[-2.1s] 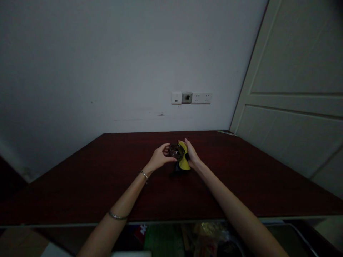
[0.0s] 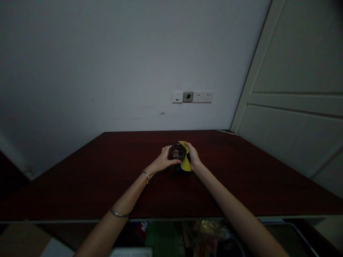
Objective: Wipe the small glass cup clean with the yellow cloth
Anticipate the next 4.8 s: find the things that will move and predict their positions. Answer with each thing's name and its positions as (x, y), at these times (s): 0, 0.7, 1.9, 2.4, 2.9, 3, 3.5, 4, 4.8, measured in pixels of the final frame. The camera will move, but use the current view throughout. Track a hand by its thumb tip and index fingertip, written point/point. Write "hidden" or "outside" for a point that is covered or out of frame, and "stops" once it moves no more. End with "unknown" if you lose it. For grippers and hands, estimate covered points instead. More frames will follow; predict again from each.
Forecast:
right hand: (184, 143)/(180, 142) (189, 141)/(185, 140) (183, 142)/(180, 143) (187, 141)/(180, 142) (184, 144)/(180, 145) (183, 143)/(180, 145) (187, 141)/(180, 144) (184, 140)/(183, 150) (182, 141)/(182, 152)

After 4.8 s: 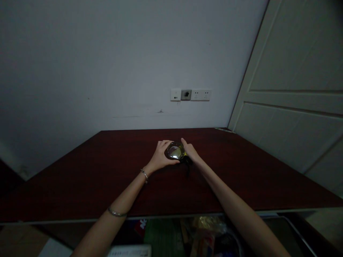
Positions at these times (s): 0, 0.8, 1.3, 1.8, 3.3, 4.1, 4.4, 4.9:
small glass cup: (174, 151) (168, 144) (168, 145) (173, 150) (216, 150) (218, 152) (214, 153) (214, 153)
yellow cloth with black trim: (183, 153) (181, 158) (180, 161) (182, 159) stops
left hand: (179, 163)/(175, 143) (172, 150)/(166, 137) (173, 151)/(166, 139) (176, 158)/(173, 146) (219, 159)/(212, 148) (220, 160)/(206, 140) (214, 156)/(200, 136) (174, 142)/(164, 136)
right hand: (180, 139)/(180, 150) (174, 152)/(174, 154) (178, 152)/(175, 151) (179, 160)/(174, 146) (221, 158)/(214, 147) (222, 159)/(214, 146) (221, 150)/(216, 139) (186, 144)/(183, 142)

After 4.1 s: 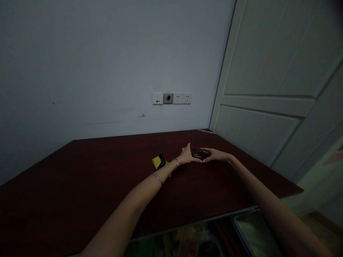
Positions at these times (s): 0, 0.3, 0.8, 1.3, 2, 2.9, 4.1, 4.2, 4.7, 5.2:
small glass cup: (200, 155) (197, 157) (197, 157) (197, 157) (197, 157) hidden (199, 155) (199, 155) (199, 155) (191, 148)
left hand: (203, 163)/(189, 143) (197, 159)/(184, 139) (158, 148)/(148, 142) (138, 152)/(132, 150) (139, 155)/(133, 153) (152, 150)/(149, 141) (198, 164)/(191, 155) (198, 164)/(192, 155) (198, 163)/(193, 154) (187, 157)/(184, 147)
right hand: (204, 161)/(197, 149) (203, 152)/(198, 142) (169, 149)/(167, 148) (162, 153)/(162, 151) (163, 154)/(162, 152) (169, 141)/(174, 123) (200, 162)/(202, 141) (200, 162)/(202, 142) (200, 162)/(202, 142) (190, 155)/(195, 135)

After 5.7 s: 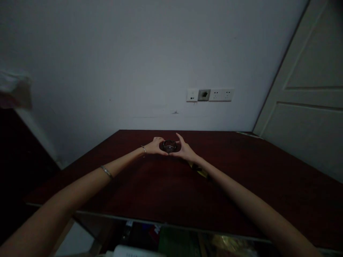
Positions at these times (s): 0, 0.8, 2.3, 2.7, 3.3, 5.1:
small glass cup: (170, 147) (152, 154) hidden (154, 155) stops
yellow cloth with black trim: (200, 170) (200, 170) (200, 170) (200, 166) (199, 164) (144, 168)
left hand: (167, 156)/(167, 143) (149, 164)/(151, 150) (184, 158)/(186, 155) (196, 173)/(193, 164) unknown
right hand: (171, 155)/(177, 133) (153, 162)/(159, 141) (202, 156)/(199, 154) (206, 167)/(204, 164) (205, 168)/(203, 156) (166, 163)/(166, 156)

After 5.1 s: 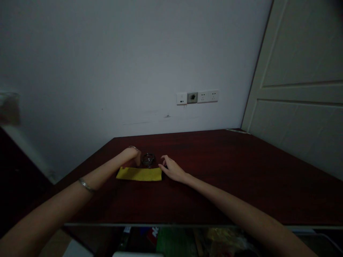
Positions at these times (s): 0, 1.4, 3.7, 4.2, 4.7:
small glass cup: (148, 160) (148, 160) (146, 157) (146, 157) (150, 153)
yellow cloth with black trim: (139, 173) (140, 174) (147, 164) (147, 163) (151, 159)
left hand: (147, 164)/(145, 163) (127, 175)/(129, 174) (133, 150)/(138, 151) (136, 150)/(143, 151) (141, 146)/(148, 148)
right hand: (160, 166)/(160, 160) (158, 176)/(155, 163) (154, 148)/(155, 150) (154, 148)/(152, 149) (160, 144)/(157, 145)

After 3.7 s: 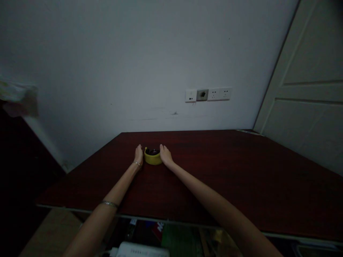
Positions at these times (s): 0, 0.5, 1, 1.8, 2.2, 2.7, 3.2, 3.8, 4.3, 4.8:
small glass cup: (153, 153) (153, 152) (157, 149) (190, 150) (188, 152) (189, 153) (189, 155) (189, 158) stops
yellow cloth with black trim: (153, 159) (153, 159) (158, 155) (188, 158) (186, 160) (187, 161) (187, 162) (189, 162) (187, 162) (190, 154)
left hand: (140, 146)/(144, 147) (143, 146)/(150, 147) (148, 142)/(155, 144) (180, 142)/(184, 145) (178, 144)/(183, 147) unknown
right hand: (161, 145)/(162, 146) (161, 144)/(159, 145) (167, 140)/(164, 142) (198, 143)/(193, 143) (195, 146)/(190, 147) (195, 147)/(190, 146) (193, 147)/(191, 146) (194, 146)/(192, 142) (190, 163)/(187, 158) (192, 147)/(191, 146)

